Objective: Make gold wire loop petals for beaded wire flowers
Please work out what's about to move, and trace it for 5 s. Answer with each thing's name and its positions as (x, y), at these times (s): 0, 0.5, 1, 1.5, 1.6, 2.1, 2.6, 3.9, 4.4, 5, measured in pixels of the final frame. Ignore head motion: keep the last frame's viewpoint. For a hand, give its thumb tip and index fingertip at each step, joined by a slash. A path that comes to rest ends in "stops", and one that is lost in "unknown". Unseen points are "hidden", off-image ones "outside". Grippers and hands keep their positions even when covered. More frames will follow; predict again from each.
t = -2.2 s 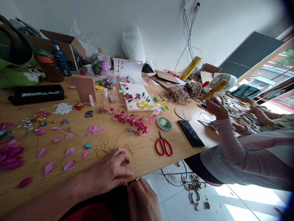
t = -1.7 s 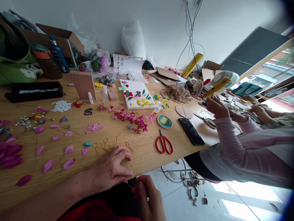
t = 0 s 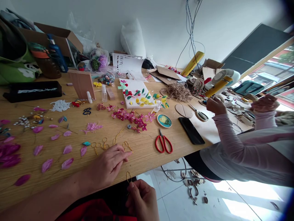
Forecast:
left hand: (121, 159)/(136, 152) (117, 162)/(134, 148) (117, 164)/(135, 150) (119, 168)/(137, 156) (119, 173)/(139, 161) (127, 177)/(133, 176) (128, 177)/(132, 177) (127, 174)/(134, 175) (120, 159)/(133, 150) (122, 161)/(134, 150)

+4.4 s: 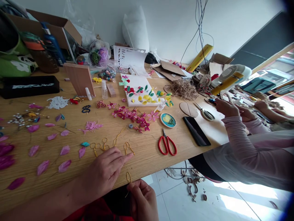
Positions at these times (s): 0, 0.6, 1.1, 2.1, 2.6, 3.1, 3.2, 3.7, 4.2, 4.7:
left hand: (121, 162)/(135, 153) (122, 165)/(136, 153) (124, 169)/(137, 152) (125, 181)/(135, 180) (125, 181)/(134, 180) (125, 182)/(134, 180) (126, 181)/(134, 180) (121, 171)/(140, 162) (118, 162)/(136, 150) (118, 164)/(136, 152)

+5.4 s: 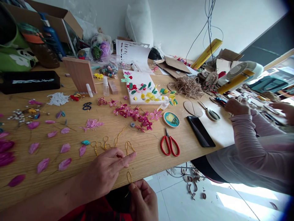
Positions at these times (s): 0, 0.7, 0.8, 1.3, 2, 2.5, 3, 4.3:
gold wire loop: (130, 177) (130, 177) (130, 177) (130, 176) hidden hidden (127, 182) (118, 176)
left hand: (120, 165)/(136, 153) (122, 187)/(144, 180) (122, 187)/(143, 181) (121, 188)/(144, 185) (125, 186)/(138, 180) (123, 183)/(138, 181) (124, 189)/(129, 183) (119, 180)/(116, 178)
right hand: (132, 181)/(131, 192) (132, 181)/(128, 189) (133, 180)/(129, 190) (134, 180)/(129, 191) (134, 180)/(130, 192) (133, 180)/(130, 192) (127, 183)/(130, 193) (115, 176)/(122, 182)

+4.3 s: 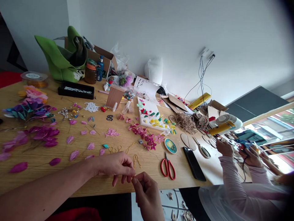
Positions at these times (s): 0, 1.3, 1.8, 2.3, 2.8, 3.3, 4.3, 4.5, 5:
gold wire loop: (134, 176) (133, 170) (132, 171) (131, 168) (134, 164) (133, 161) (134, 160) (133, 163) (130, 167)
left hand: (140, 175)/(131, 178) (135, 171)/(129, 169) (136, 173)/(129, 171) (137, 169)/(129, 167) (136, 164)/(131, 165) (137, 160)/(131, 162) (135, 158)/(130, 159) (135, 159)/(130, 161) (130, 165)/(128, 165)
right hand: (132, 176)/(132, 185) (137, 173)/(135, 174) (137, 181)/(130, 174) (137, 178)/(131, 172) (135, 164)/(132, 171) (138, 170)/(133, 161) (134, 165)/(134, 161) (132, 169)/(136, 161) (134, 170)/(129, 176)

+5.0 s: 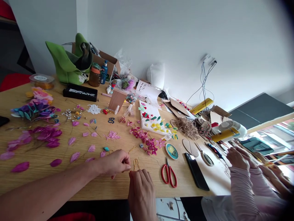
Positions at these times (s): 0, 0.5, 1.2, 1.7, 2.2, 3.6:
gold wire loop: (130, 171) (129, 172) (130, 174) (130, 179) (138, 179) outside
left hand: (130, 169)/(128, 169) (135, 169)/(127, 169) (134, 172)/(128, 170) (132, 178)/(128, 174) (143, 189)/(136, 178) outside
right hand: (134, 175)/(129, 181) (133, 176)/(128, 184) (136, 174)/(127, 178) (131, 179)/(128, 192) (139, 183)/(127, 188) outside

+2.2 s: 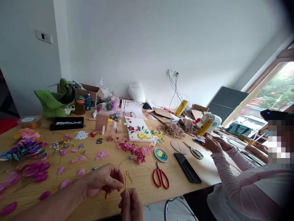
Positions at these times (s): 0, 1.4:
gold wire loop: (125, 185) outside
left hand: (125, 187)/(123, 183) outside
right hand: (127, 189)/(120, 199) outside

